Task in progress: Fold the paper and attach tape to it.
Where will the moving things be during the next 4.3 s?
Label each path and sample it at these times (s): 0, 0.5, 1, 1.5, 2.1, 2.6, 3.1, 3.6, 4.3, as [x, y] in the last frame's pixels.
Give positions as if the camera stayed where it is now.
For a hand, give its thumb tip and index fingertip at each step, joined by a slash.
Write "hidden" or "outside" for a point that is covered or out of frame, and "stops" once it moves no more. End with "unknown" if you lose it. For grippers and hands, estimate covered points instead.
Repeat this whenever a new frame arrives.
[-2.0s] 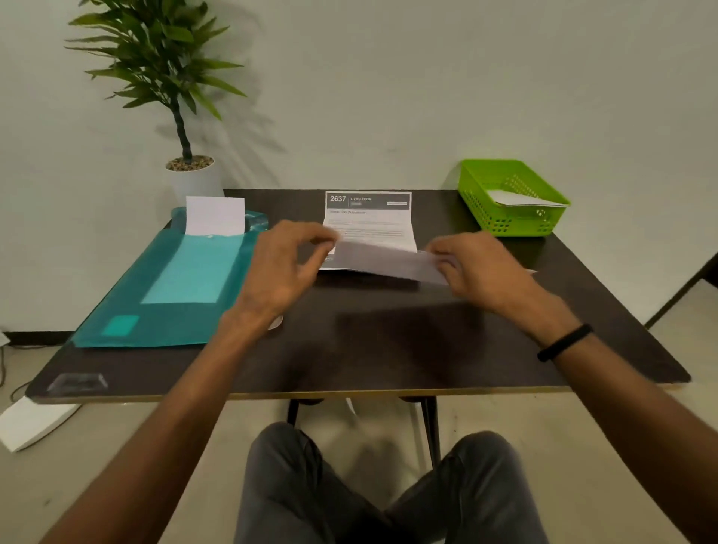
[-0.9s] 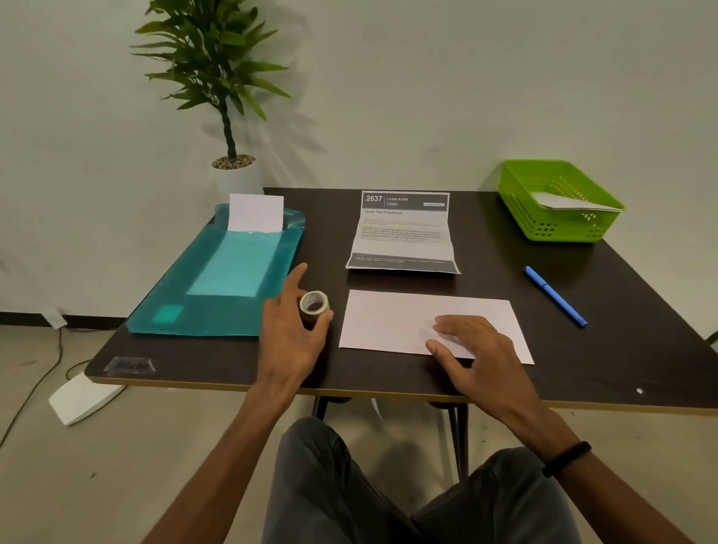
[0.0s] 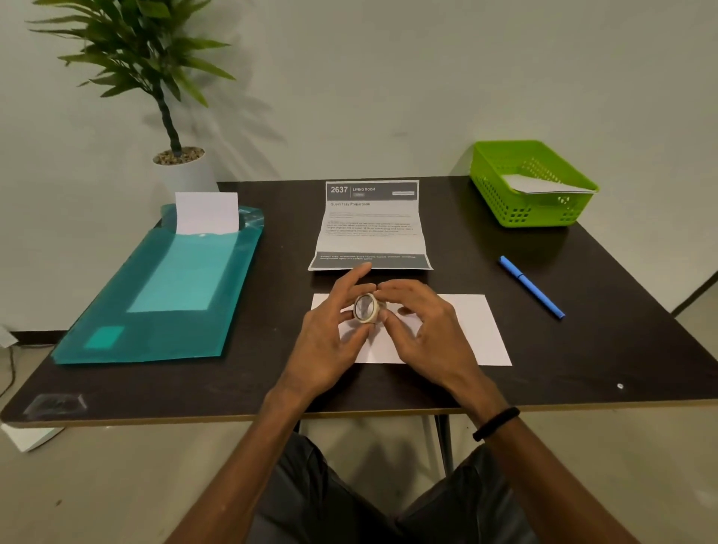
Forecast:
small tape roll: [367, 307] [369, 310] [365, 308] [357, 303] [351, 300] [296, 298] [272, 304] stops
small piece of patterned tape: hidden hidden hidden [380, 304] [397, 296] [407, 289] [404, 298] [422, 328] [449, 348]
left hand: [381, 321]/[364, 264] [382, 327]/[372, 265] [377, 322]/[363, 263] [371, 314]/[348, 261] [365, 309]/[337, 260] [310, 310]/[294, 255] [394, 311]/[377, 278] [405, 316]/[411, 299] [441, 326]/[444, 291]
right hand: [381, 313]/[377, 289] [387, 310]/[385, 301] [391, 303]/[389, 301] [391, 304]/[390, 302] [405, 293]/[404, 290] [411, 284]/[420, 290] [408, 294]/[433, 284] [442, 328]/[454, 316] [453, 357]/[461, 350]

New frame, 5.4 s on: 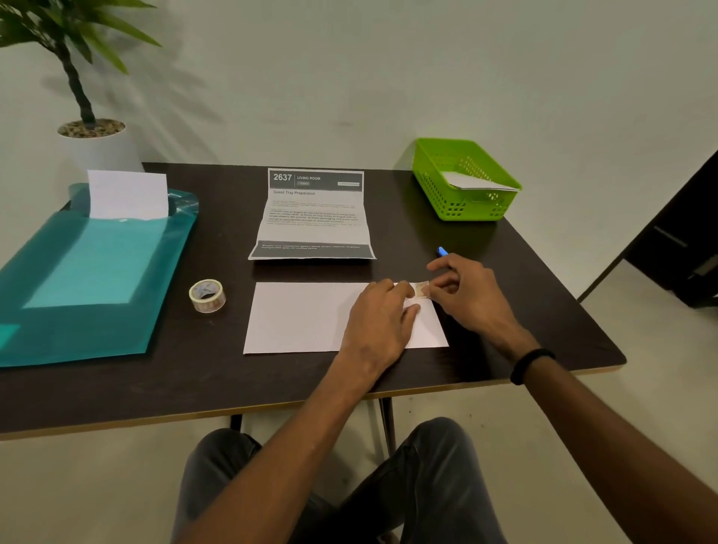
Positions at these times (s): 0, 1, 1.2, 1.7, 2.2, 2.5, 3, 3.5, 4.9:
left hand: [418, 301]/[409, 288] [415, 301]/[412, 284] [412, 303]/[410, 283] [413, 308]/[411, 282] [412, 305]/[412, 282] [412, 305]/[411, 284] [415, 297]/[406, 272] [415, 296]/[407, 271] [413, 297]/[401, 273]
right hand: [428, 289]/[430, 268] [424, 296]/[430, 277] [423, 294]/[432, 274] [423, 293]/[439, 263] [414, 284]/[433, 261] [411, 273]/[431, 262] [420, 274]/[434, 264] stops

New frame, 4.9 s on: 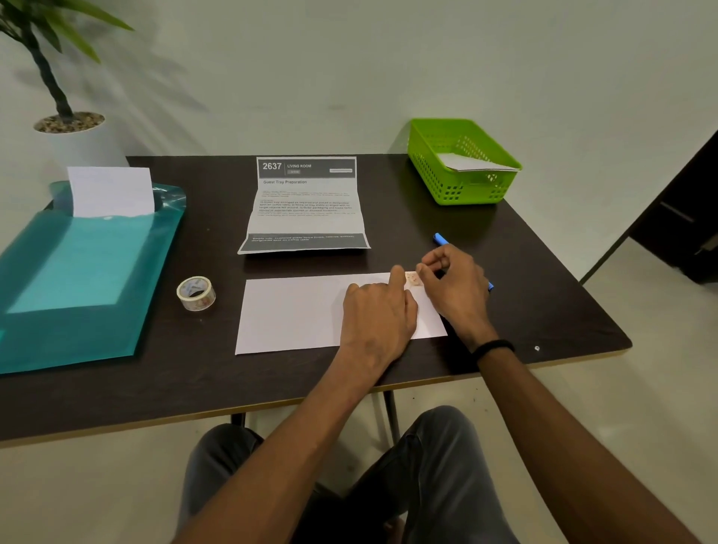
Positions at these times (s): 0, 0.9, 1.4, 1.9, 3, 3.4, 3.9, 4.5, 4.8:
white envelope: [338, 310] [344, 307] [347, 309] [370, 326] [442, 303] [469, 280] [510, 153] [472, 155] [472, 156]
small piece of patterned tape: [414, 279] [416, 277] [399, 260] [407, 272] [395, 261] [415, 177] [472, 85] hidden hidden
left hand: [410, 287]/[397, 262] [293, 342]/[276, 261] [288, 312]/[280, 296] [294, 338]/[296, 345] [430, 308]/[426, 307] [453, 297]/[439, 274] [508, 196]/[499, 197] [466, 151]/[455, 156] [452, 150]/[444, 152]
right hand: [420, 264]/[425, 263] [432, 272]/[424, 264] [439, 267]/[435, 259] [462, 295]/[467, 292] [502, 343]/[491, 335] [524, 349]/[527, 341] [561, 198]/[560, 198] [508, 158]/[517, 166] [503, 153]/[512, 159]

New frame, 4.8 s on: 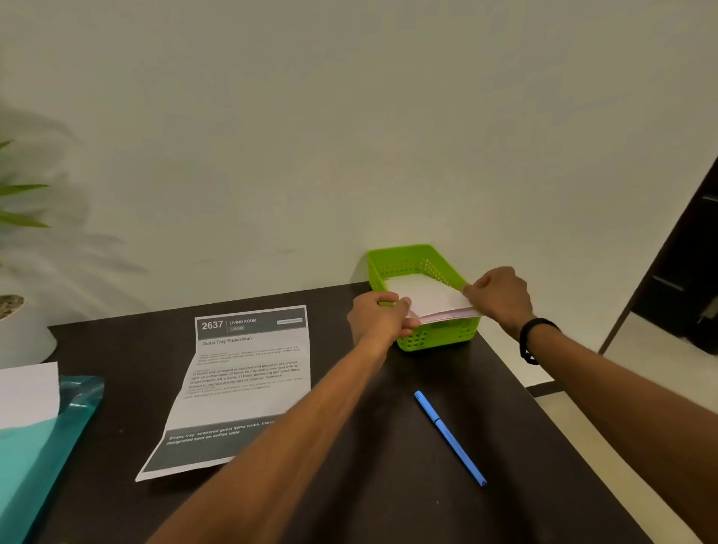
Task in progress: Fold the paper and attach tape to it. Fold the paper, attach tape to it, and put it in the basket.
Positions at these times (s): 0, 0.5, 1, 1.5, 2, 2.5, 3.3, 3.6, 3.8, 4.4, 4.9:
printed paper sheet: [239, 385] [239, 385] [254, 392] [269, 409] [274, 412] [262, 429] [260, 469] [263, 465] [262, 455] [284, 429] [260, 418]
left hand: [405, 301]/[397, 301] [211, 346]/[188, 340] [224, 363]/[203, 343] [221, 360]/[201, 342] [200, 364]/[199, 354] [194, 363]/[207, 361] [254, 382]/[257, 386] [245, 382]/[242, 388] [229, 378]/[227, 385] [215, 365]/[215, 371] [215, 359]/[212, 353]
right hand: [463, 291]/[474, 295] [330, 369]/[338, 360] [321, 356]/[332, 347] [326, 342]/[328, 336] [324, 341]/[325, 332] [337, 348]/[321, 346] [272, 384]/[272, 384] [275, 381]/[275, 382] [284, 368]/[284, 371] [319, 339]/[317, 331] [300, 357]/[307, 333]

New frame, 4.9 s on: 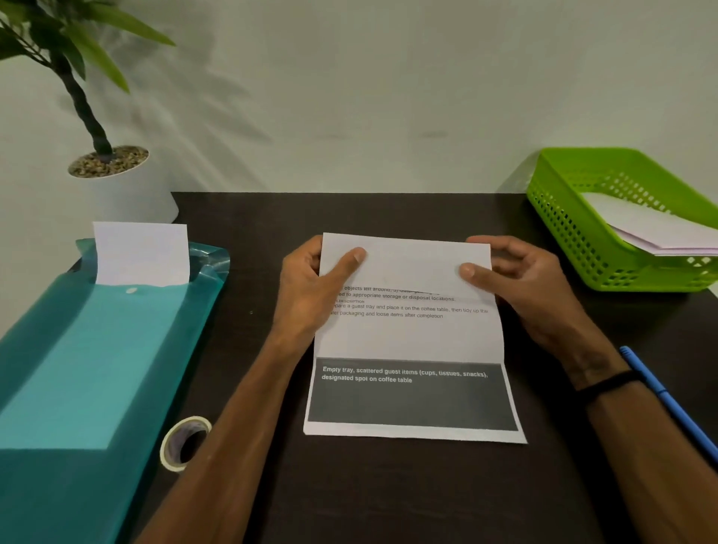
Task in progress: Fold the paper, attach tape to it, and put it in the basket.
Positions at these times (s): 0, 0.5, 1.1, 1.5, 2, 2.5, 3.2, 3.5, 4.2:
printed paper sheet: [411, 334] [423, 318] [424, 298] [414, 335] [413, 359] [419, 348] [406, 320] [424, 316] [419, 296]
left hand: [359, 253]/[352, 246] [367, 263]/[366, 257] [326, 266]/[356, 258] [374, 270]/[362, 251] [413, 300]/[409, 299] [362, 282]/[359, 289] [340, 257]/[341, 260] [335, 250]/[339, 256] [353, 275]/[352, 267]
right hand: [467, 271]/[471, 242] [470, 267]/[474, 245] [478, 274]/[473, 265] [447, 284]/[450, 258] [421, 307]/[425, 305] [437, 294]/[446, 294] [461, 273]/[465, 236] [468, 268]/[473, 259] [462, 275]/[471, 268]

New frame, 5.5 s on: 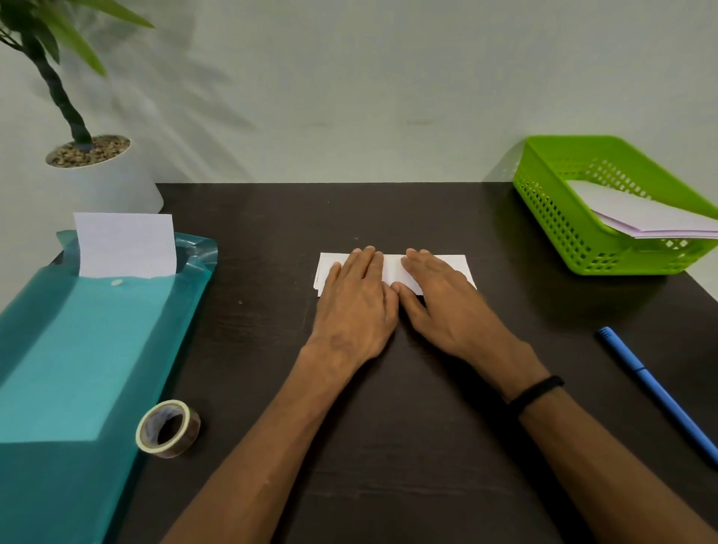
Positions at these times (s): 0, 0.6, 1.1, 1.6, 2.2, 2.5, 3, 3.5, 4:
white envelope: [90, 323] [90, 323] [90, 323] [88, 311] [59, 144] [85, 57] [416, 410] outside outside
left hand: [385, 280]/[374, 248] [370, 278]/[335, 246] [127, 292]/[121, 273] [129, 336]/[113, 302] [122, 332]/[119, 306] [101, 321]/[104, 299] [282, 250]/[324, 260] [430, 432]/[429, 382] [389, 392]/[455, 371]
right hand: [400, 286]/[409, 257] [410, 281]/[436, 248] [171, 293]/[176, 285] [149, 270]/[154, 267] [125, 76]/[137, 84] outside [465, 219]/[464, 164] [522, 443]/[521, 393] [407, 480]/[416, 401]

